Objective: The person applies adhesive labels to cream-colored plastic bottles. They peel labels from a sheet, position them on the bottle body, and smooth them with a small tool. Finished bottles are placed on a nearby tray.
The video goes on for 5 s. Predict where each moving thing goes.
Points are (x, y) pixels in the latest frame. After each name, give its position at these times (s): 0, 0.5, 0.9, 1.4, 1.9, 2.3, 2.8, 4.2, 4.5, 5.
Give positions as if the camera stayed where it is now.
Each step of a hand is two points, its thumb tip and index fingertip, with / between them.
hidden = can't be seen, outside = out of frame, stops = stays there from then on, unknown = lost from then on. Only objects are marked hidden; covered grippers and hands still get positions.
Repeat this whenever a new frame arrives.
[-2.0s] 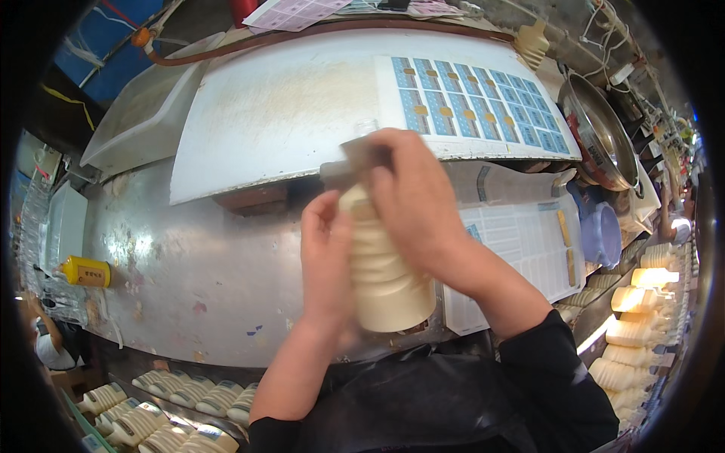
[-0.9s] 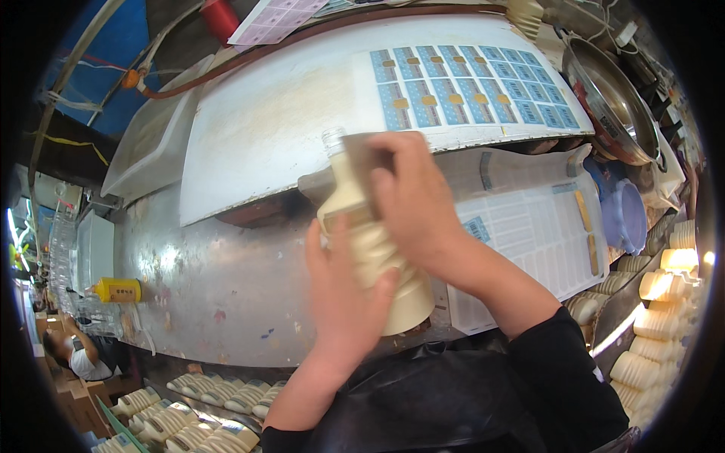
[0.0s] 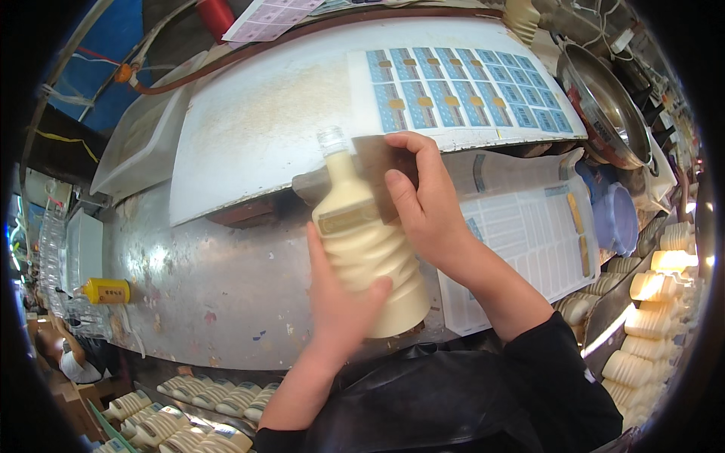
cream ribbed bottle: (369, 249) (356, 255) (373, 251) (371, 249) (369, 254) (369, 219) (369, 246) (373, 247) (373, 247) (363, 209)
brown flat scraper: (381, 170) (330, 166) (362, 166) (363, 190) (364, 212) (390, 200) (416, 188) (391, 169) (405, 177) (329, 224)
left hand: (385, 273)/(316, 224) (396, 272)/(339, 231) (356, 232)/(329, 206) (316, 203)/(341, 207) (317, 210)/(341, 207) (301, 228)/(320, 218) (397, 277)/(334, 214) (343, 235)/(323, 203) (329, 213)/(342, 207) (313, 215)/(339, 206)
right hand: (392, 177)/(390, 142) (345, 187)/(340, 152) (377, 167)/(371, 132) (381, 193)/(374, 161) (397, 231)/(384, 218) (332, 290)/(324, 281) (422, 182)/(430, 160) (402, 162)/(410, 141) (409, 169)/(416, 148) (341, 279)/(327, 251)

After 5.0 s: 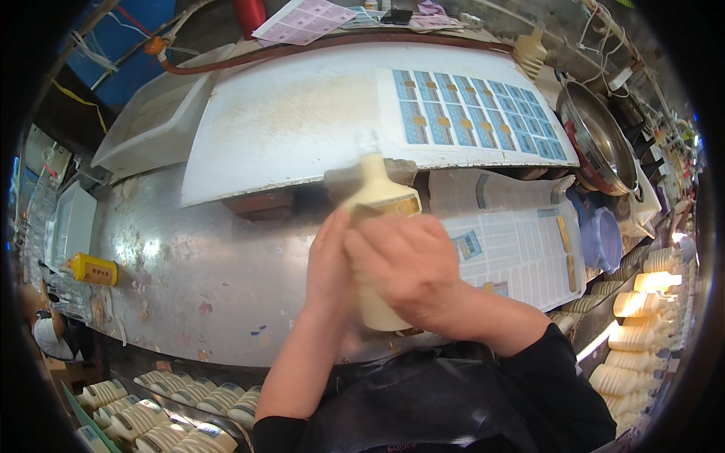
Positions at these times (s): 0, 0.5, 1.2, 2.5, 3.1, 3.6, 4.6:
cream ribbed bottle: (383, 210) (382, 199) (384, 243) stops
brown flat scraper: (362, 214) (399, 211) (434, 208) (484, 359) (462, 343) (441, 328) (443, 327)
wide blue label with gold emblem: (494, 290) hidden hidden (456, 322) (416, 304) (395, 303) (398, 305)
left hand: (336, 209)/(360, 204) (311, 215)/(351, 198) (345, 233)/(331, 207) (370, 311)/(349, 283) (379, 294)/(356, 270) (366, 293)/(349, 271) (368, 298)/(345, 272)
right hand: (367, 267)/(359, 238) (354, 241)/(342, 210) (449, 203)/(448, 183) (470, 328)/(466, 325) (411, 334)/(402, 313) (418, 286)/(420, 262) (419, 284)/(411, 263)

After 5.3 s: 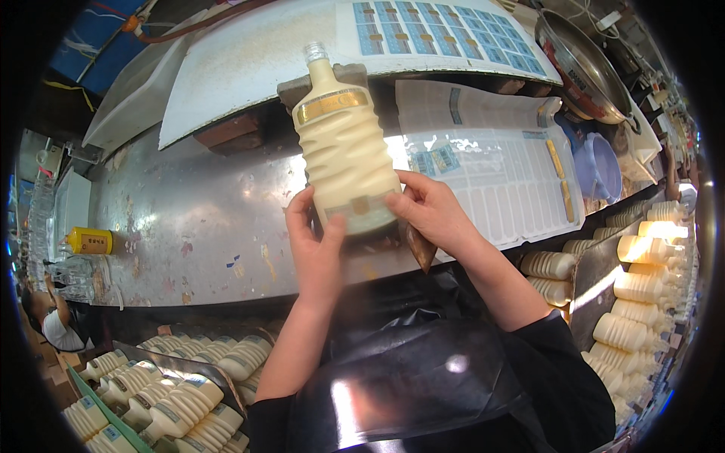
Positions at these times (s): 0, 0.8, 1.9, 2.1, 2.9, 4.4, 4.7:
brown flat scraper: (420, 247) (422, 249) (395, 204) (411, 205) (421, 246) hidden hidden
wide blue label with gold emblem: (360, 212) (361, 212) (357, 212) (359, 211) (359, 212) (382, 205) (384, 205)
left hand: (339, 214)/(312, 188) (343, 213)/(312, 189) (330, 211)/(310, 187) (334, 207)/(307, 185) (323, 204)/(310, 183) (362, 222)/(330, 191) (364, 224)/(330, 191)
right hand: (383, 196)/(382, 179) (385, 201)/(382, 180) (404, 208)/(408, 176) (418, 206)/(423, 176) (385, 191)/(378, 180) (367, 282)/(352, 271) (368, 269)/(348, 254)

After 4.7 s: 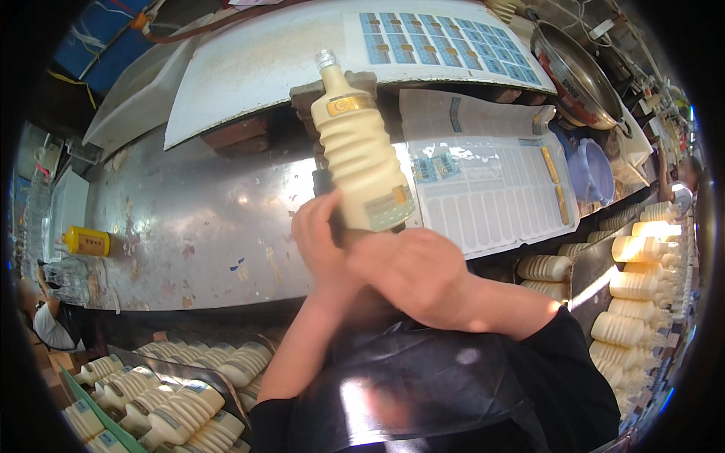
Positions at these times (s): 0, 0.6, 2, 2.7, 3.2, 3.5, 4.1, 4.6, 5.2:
cream ribbed bottle: (361, 152) (350, 154) (348, 155) (352, 154) (346, 156) (342, 148) (352, 152) (345, 164) (350, 161)
brown flat scraper: hidden (409, 212) (388, 227) (396, 228) (411, 218) (435, 185) (449, 161) (473, 223) (511, 162)
wide blue label with gold emblem: (390, 207) (368, 214) (352, 216) (360, 213) (366, 211) (374, 206) hidden hidden hidden
left hand: (370, 227)/(339, 194) (354, 211)/(314, 187) (357, 231)/(312, 197) (362, 229)/(335, 194) (355, 229)/(314, 195) (352, 225)/(327, 191) (382, 229)/(329, 160) (362, 232)/(319, 179) (374, 244)/(315, 188)
right hand: (380, 266)/(363, 251) (415, 201)/(423, 183) (404, 216)/(407, 199) (410, 210)/(410, 195) (415, 201)/(411, 195) (441, 170)/(438, 164) (454, 137)/(439, 132) (465, 182)/(463, 171) (514, 119)/(514, 107)

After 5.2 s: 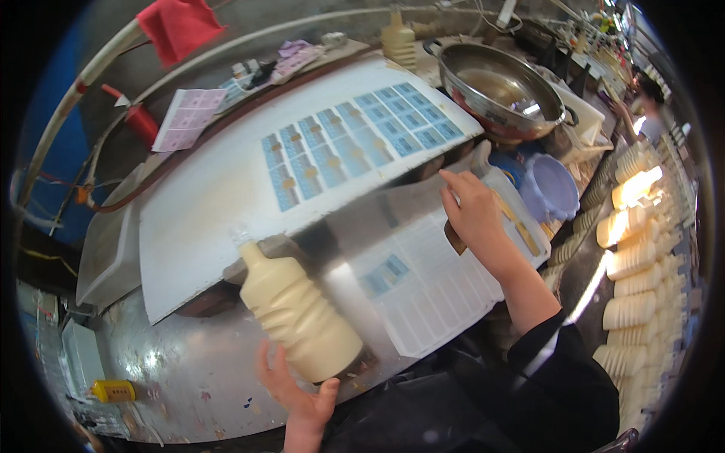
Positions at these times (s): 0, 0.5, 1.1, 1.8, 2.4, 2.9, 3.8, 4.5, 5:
brown flat scraper: (455, 237) (427, 272) (433, 315) (439, 386) (361, 336) (342, 314) (343, 307) (347, 307) (353, 300)
narrow grey-green strip label: (382, 210) (381, 210) (435, 287) (373, 299) (291, 308) (285, 287) (292, 285) (291, 288) (296, 284)
left hand: (341, 376)/(277, 346) (406, 361)/(405, 351) (419, 344)/(425, 336) (380, 335)/(378, 326) (268, 322)/(265, 319) (259, 302)/(257, 308) (253, 294)/(248, 286) (254, 297)/(247, 285) (248, 301)/(248, 284)
right hand: (445, 190)/(442, 175) (420, 243)/(394, 218) (441, 340)/(444, 307) (407, 344)/(386, 329) (300, 296)/(299, 293) (293, 277)/(303, 276) (302, 270)/(310, 268) (294, 271)/(300, 260) (304, 261)/(300, 255)

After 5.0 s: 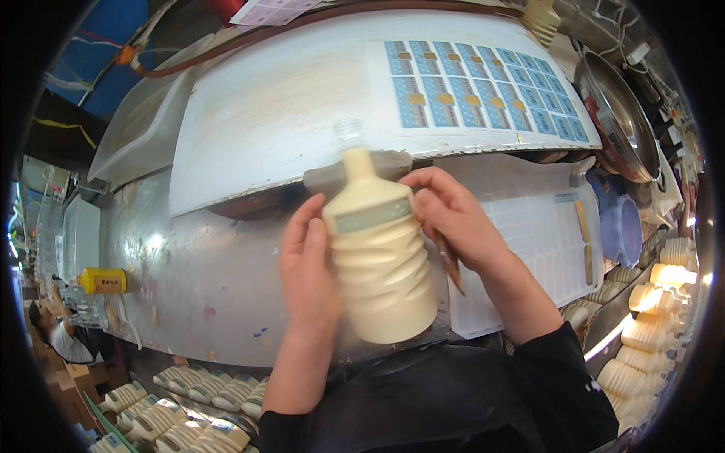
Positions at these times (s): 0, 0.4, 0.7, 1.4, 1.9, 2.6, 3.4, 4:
brown flat scraper: (449, 260) (440, 271) (439, 273) (463, 282) (445, 302) (447, 295) (436, 269) (438, 267)
narrow grey-green strip label: (373, 215) (373, 216) (374, 215) (388, 213) (372, 220) (363, 220) (366, 219) (368, 221)
left hand: (317, 221)/(322, 198) (336, 218)/(332, 198) (343, 221)/(334, 200) (386, 252)/(342, 211) (363, 256)/(340, 213) (357, 254)/(331, 208) (328, 219)/(325, 200) (325, 217)/(326, 199)
right hand: (411, 195)/(401, 186) (399, 208)/(399, 189) (397, 212)/(404, 188) (423, 223)/(406, 210) (414, 242)/(405, 213) (407, 239)/(400, 203) (395, 199)/(399, 190) (394, 202)/(398, 193)

